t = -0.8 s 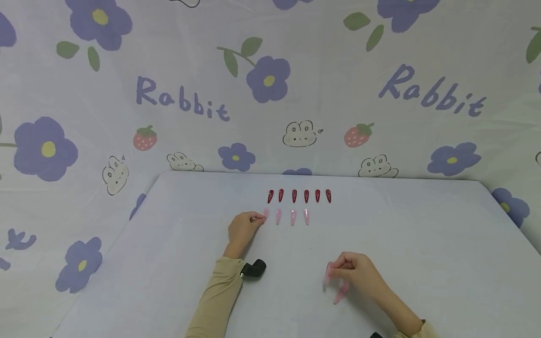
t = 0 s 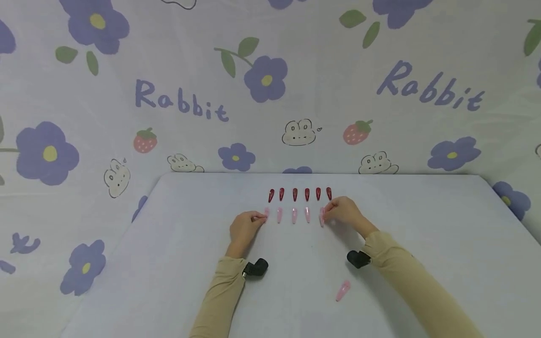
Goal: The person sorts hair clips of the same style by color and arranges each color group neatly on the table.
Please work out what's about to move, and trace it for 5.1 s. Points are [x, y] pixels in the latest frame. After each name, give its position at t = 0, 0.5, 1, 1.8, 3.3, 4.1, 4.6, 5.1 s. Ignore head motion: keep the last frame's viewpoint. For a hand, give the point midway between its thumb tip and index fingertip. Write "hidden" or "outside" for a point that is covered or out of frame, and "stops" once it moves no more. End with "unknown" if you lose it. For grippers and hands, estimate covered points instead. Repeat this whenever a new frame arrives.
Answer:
pink hair clip: [343, 291] [343, 291] [343, 291] [343, 291] [345, 291] [346, 285] [349, 267] [337, 223]
right hand: [325, 210] [322, 208] [323, 209] [332, 202] [343, 277] [342, 272] [349, 256] [339, 218]

